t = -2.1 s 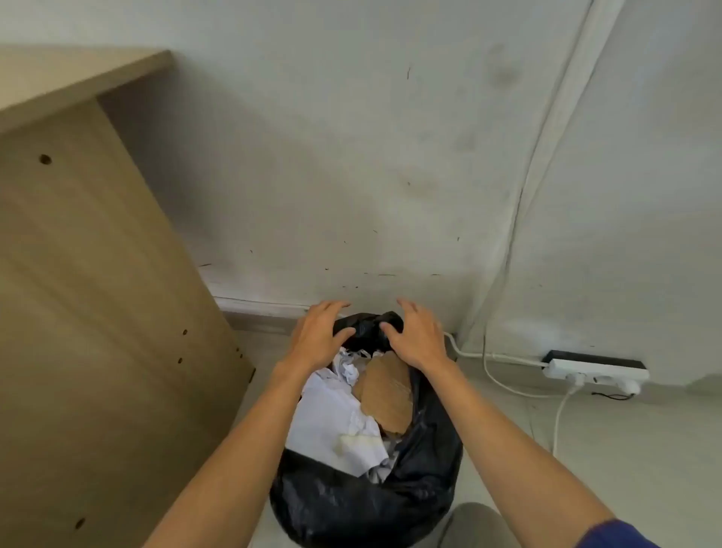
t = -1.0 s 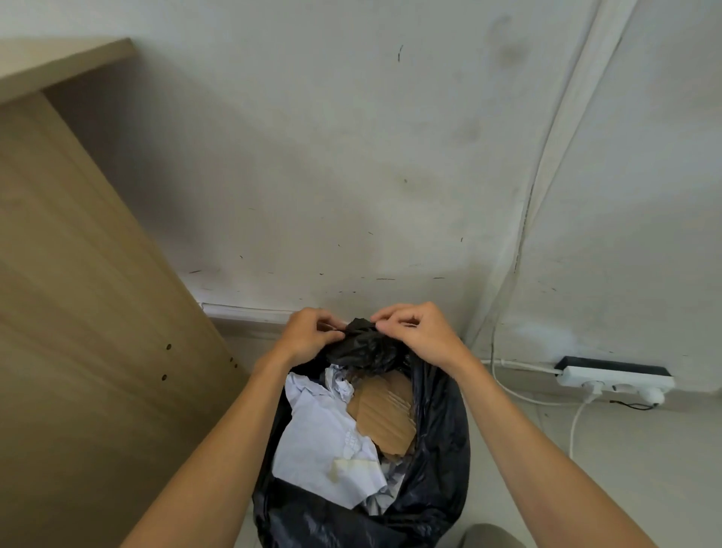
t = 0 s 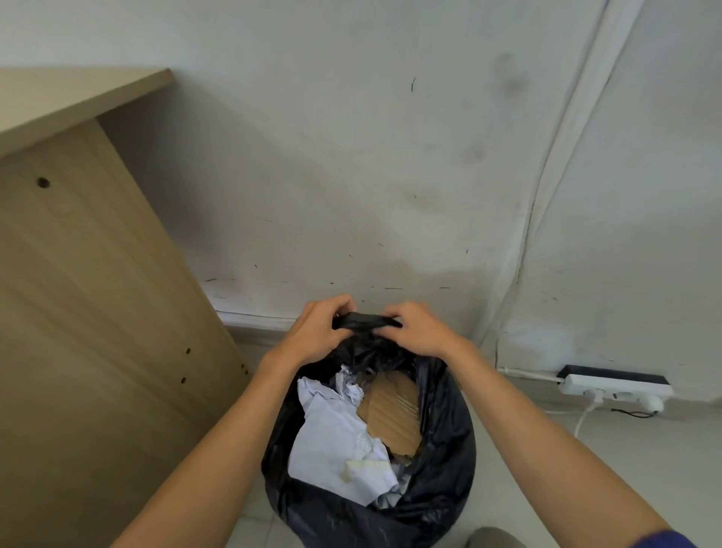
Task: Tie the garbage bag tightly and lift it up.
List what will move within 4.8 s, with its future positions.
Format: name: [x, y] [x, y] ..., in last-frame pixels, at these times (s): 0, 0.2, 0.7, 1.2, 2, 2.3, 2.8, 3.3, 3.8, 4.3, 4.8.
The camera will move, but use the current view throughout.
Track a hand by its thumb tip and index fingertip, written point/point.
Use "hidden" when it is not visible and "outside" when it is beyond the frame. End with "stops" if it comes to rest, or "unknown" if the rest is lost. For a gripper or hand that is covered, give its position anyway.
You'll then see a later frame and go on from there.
filled black garbage bag with red drawstring: [369, 432] [367, 446] [363, 476] [369, 477] [332, 471] [338, 512] [350, 523] [352, 530] [354, 522] [354, 533] [350, 534]
left hand: [354, 332]/[350, 324] [351, 348]/[330, 348] [309, 405]/[291, 375] [281, 408]/[267, 414] [245, 342]/[238, 330] [270, 317]/[283, 315] [361, 369]/[303, 289] [364, 359]/[304, 257] [360, 361]/[299, 262] [385, 347]/[364, 347] [377, 286]/[385, 317]
right hand: [372, 331]/[378, 332] [379, 337]/[398, 338] [398, 398]/[411, 355] [441, 464]/[459, 421] [396, 335]/[415, 272] [381, 315]/[385, 269] [378, 315]/[392, 267] [383, 309]/[356, 299] [361, 320]/[309, 311] [345, 258]/[340, 239] [341, 216]/[335, 226]

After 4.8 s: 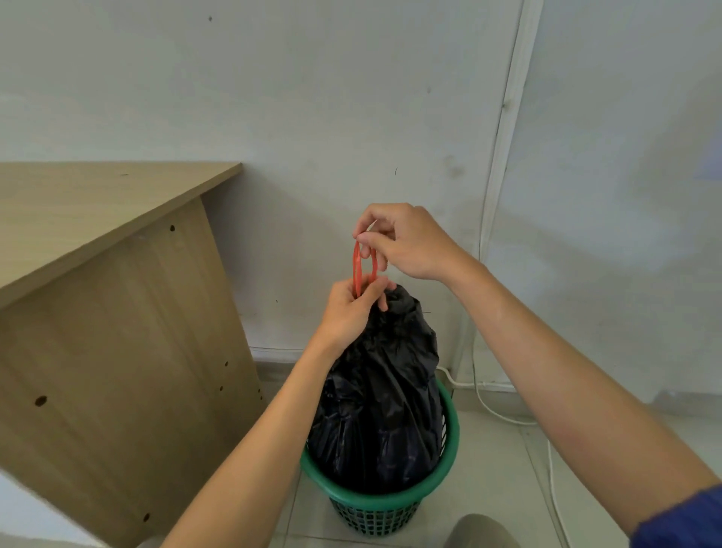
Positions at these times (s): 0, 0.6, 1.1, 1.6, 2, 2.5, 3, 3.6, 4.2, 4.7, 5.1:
filled black garbage bag with red drawstring: [378, 393] [376, 401] [373, 409] [378, 408] [382, 411] [377, 405] [367, 408] [373, 403] [375, 406] [371, 407] [370, 409]
left hand: [382, 280]/[387, 303] [388, 320]/[390, 337] [378, 352]/[373, 366] [347, 337]/[364, 334] [366, 354]/[368, 349] [332, 328]/[349, 336] [344, 327]/[357, 325] [337, 314]/[345, 304] [353, 322]/[371, 308] [356, 307]/[378, 319] [352, 302]/[374, 313]
right hand: [364, 235]/[360, 241] [377, 211]/[366, 222] [380, 210]/[367, 217] [422, 230]/[414, 237] [439, 229]/[432, 235] [443, 245]/[441, 241] [371, 325]/[378, 367] [411, 326]/[412, 334] [374, 300]/[377, 298] [357, 338]/[364, 310] [363, 331]/[370, 320]

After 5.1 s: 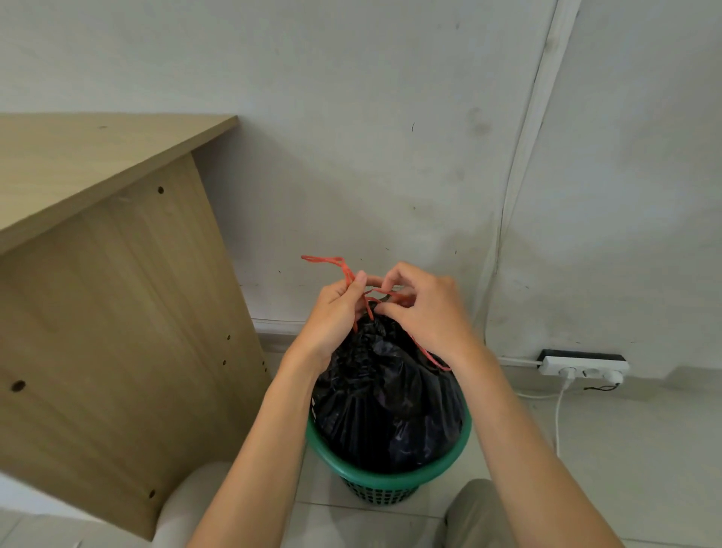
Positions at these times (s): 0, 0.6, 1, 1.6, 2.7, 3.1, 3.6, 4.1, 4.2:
left hand: [366, 276]/[390, 288] [356, 282]/[366, 290] [359, 294]/[366, 295] [355, 319]/[361, 309] [354, 304]/[359, 297] [357, 305]/[358, 295] [331, 315]/[325, 305] [339, 286]/[322, 276] [356, 290]/[317, 280]
right hand: [378, 309]/[386, 297] [382, 302]/[380, 300] [364, 321]/[365, 320] [368, 318]/[371, 288] [364, 306]/[365, 314] [374, 300]/[373, 308] [402, 297]/[399, 303] [377, 334]/[379, 320] [391, 317]/[388, 321]

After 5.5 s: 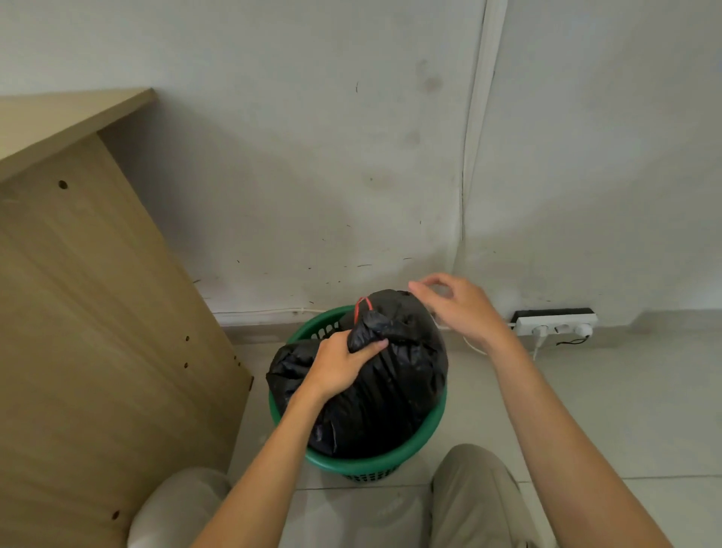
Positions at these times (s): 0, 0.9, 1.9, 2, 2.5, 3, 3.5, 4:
filled black garbage bag with red drawstring: [370, 379] [359, 381] [369, 379] [369, 379] [361, 388] [356, 377] [338, 360] [295, 327]
left hand: [389, 337]/[376, 349] [412, 334]/[381, 319] [420, 325]/[407, 325] [423, 325]/[409, 323] [396, 321]/[391, 333] [368, 295]/[354, 302] [320, 254]/[321, 262] [306, 205]/[305, 217]
right hand: [408, 283]/[413, 285] [415, 302]/[413, 300] [400, 293]/[399, 299] [398, 314]/[401, 313] [420, 296]/[419, 303] [419, 322]/[437, 346] [426, 325]/[426, 359] [412, 309]/[418, 324]

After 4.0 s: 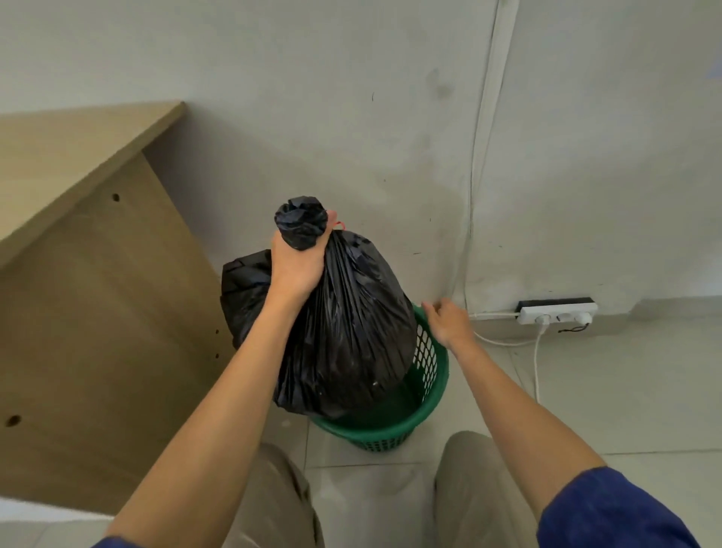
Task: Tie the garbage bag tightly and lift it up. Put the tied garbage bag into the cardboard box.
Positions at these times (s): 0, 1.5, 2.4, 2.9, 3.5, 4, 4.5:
filled black garbage bag with red drawstring: [327, 322] hidden hidden hidden hidden outside outside

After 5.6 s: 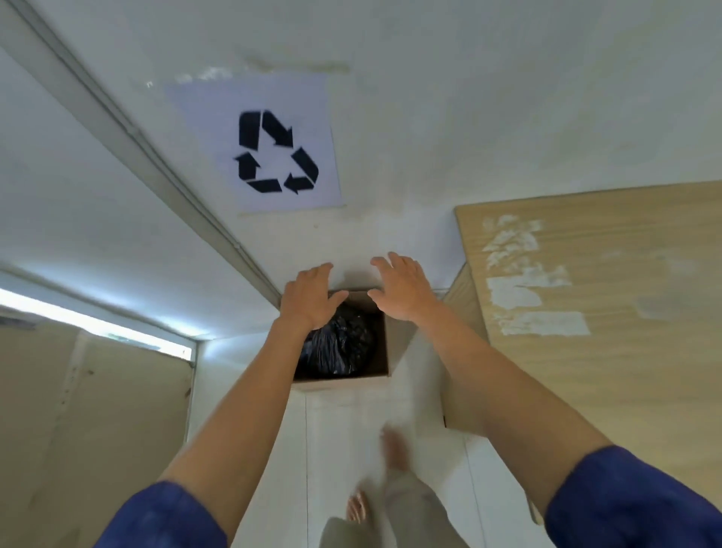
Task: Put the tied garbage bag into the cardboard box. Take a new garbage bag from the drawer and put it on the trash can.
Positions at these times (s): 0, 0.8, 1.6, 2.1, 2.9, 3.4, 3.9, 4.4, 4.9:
white desk drawer: hidden hidden [721, 370] [721, 370] [721, 370] outside outside outside outside
left hand: [345, 290]/[329, 264] [712, 442]/[694, 351] outside outside outside outside outside outside outside
right hand: [372, 290]/[375, 259] outside outside outside outside outside outside outside outside

